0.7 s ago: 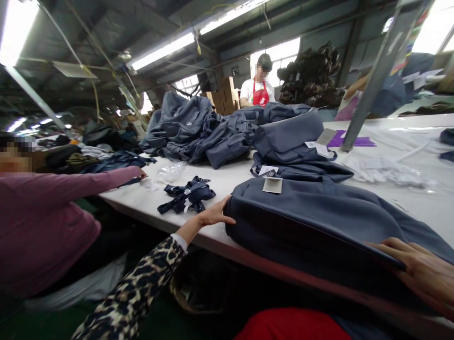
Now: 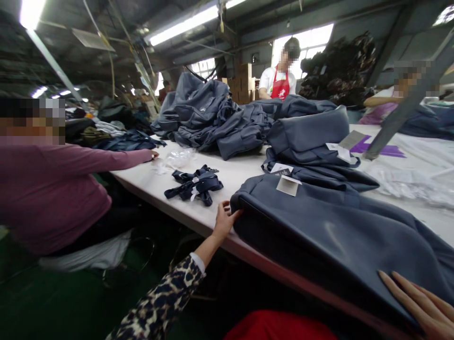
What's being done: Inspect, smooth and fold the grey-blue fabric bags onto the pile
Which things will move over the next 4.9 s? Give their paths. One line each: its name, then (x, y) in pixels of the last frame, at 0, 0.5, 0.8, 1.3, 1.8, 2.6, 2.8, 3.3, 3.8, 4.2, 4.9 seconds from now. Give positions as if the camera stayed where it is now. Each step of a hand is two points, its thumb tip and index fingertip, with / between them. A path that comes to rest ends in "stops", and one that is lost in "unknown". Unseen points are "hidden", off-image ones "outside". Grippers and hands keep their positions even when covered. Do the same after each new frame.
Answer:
grey-blue fabric duffel bag: (333, 244) (326, 224) (323, 227) (317, 223) (316, 223) (317, 225) (319, 225) (317, 225) (319, 227) (323, 228) (316, 228)
left hand: (243, 209)/(232, 201) (245, 217)/(240, 203) (238, 208)/(242, 208) (241, 211)/(240, 209) (245, 223)/(243, 207) (243, 220)/(240, 212) (239, 225)/(240, 213) (240, 210)/(243, 215) (247, 210)/(245, 219) (245, 211)/(242, 213) (247, 216)/(250, 209)

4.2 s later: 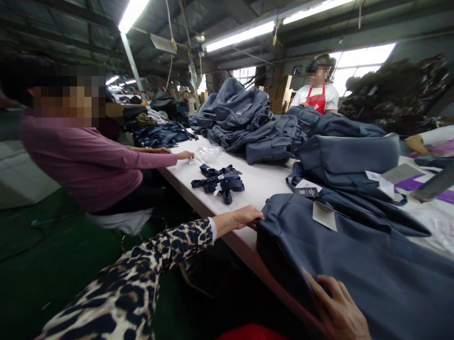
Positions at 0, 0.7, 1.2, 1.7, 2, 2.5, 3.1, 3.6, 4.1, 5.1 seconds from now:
grey-blue fabric duffel bag: (355, 264) (346, 261) (381, 291) (347, 268) (365, 275) (344, 264) (347, 278) (362, 283) (374, 289) outside
left hand: (266, 221)/(262, 222) (270, 226)/(274, 221) (299, 272)/(312, 252) (418, 335)/(444, 330) outside/(441, 334) outside outside outside outside outside
right hand: (315, 296)/(305, 271) (318, 299)/(294, 277) (376, 329)/(368, 298) outside/(423, 328) outside outside outside outside outside outside

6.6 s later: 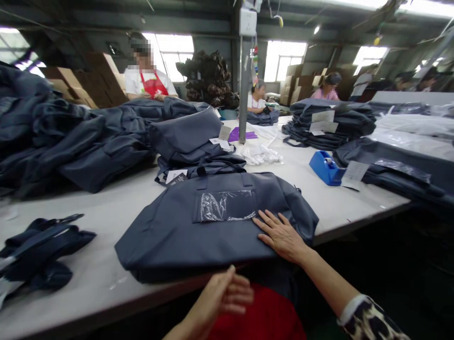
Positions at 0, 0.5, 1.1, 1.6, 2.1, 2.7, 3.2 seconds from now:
grey-blue fabric duffel bag: (223, 225) (216, 224) (219, 216) (224, 212) (225, 215) (223, 215) (220, 219)
left hand: (239, 271)/(247, 287) (261, 222)/(265, 206) (259, 227)/(267, 212) (304, 247)/(314, 224) (299, 254)/(315, 230) (295, 254)/(314, 234) (295, 258)/(309, 231)
right hand: (259, 235)/(252, 219) (260, 236)/(254, 223) (309, 218)/(305, 208) (314, 219)/(311, 213) (308, 205)/(310, 218) (311, 208)/(314, 221) (300, 208)/(305, 210)

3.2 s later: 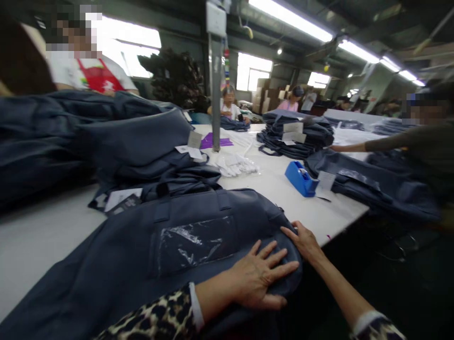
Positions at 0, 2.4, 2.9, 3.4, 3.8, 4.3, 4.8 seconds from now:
grey-blue fabric duffel bag: (188, 260) hidden (202, 258) (215, 253) (193, 261) (188, 260) (197, 251)

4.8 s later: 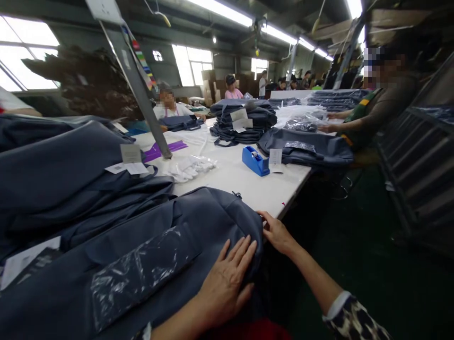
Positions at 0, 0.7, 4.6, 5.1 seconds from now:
grey-blue fabric duffel bag: (145, 279) (149, 279) (168, 335) (138, 274)
right hand: (261, 229)/(254, 215) (266, 232)/(263, 230) (162, 257)/(169, 246) (180, 251)/(176, 235)

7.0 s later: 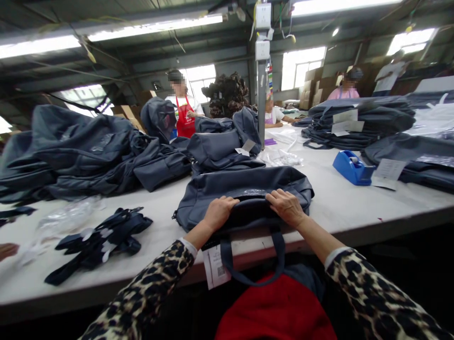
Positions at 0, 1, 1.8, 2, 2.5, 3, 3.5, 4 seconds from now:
left hand: (231, 210)/(240, 205) (230, 208)/(241, 204) (238, 231)/(243, 227) (237, 224)/(244, 220) (240, 221)/(241, 223) (241, 222)/(243, 223) (244, 227)/(244, 225) (252, 224)/(253, 213)
right hand: (272, 203)/(269, 203) (259, 228)/(252, 218) (256, 218)/(258, 219) (255, 215)/(257, 216) (261, 218)/(259, 217) (262, 219)/(256, 218) (264, 232)/(261, 226) (278, 302)/(293, 310)

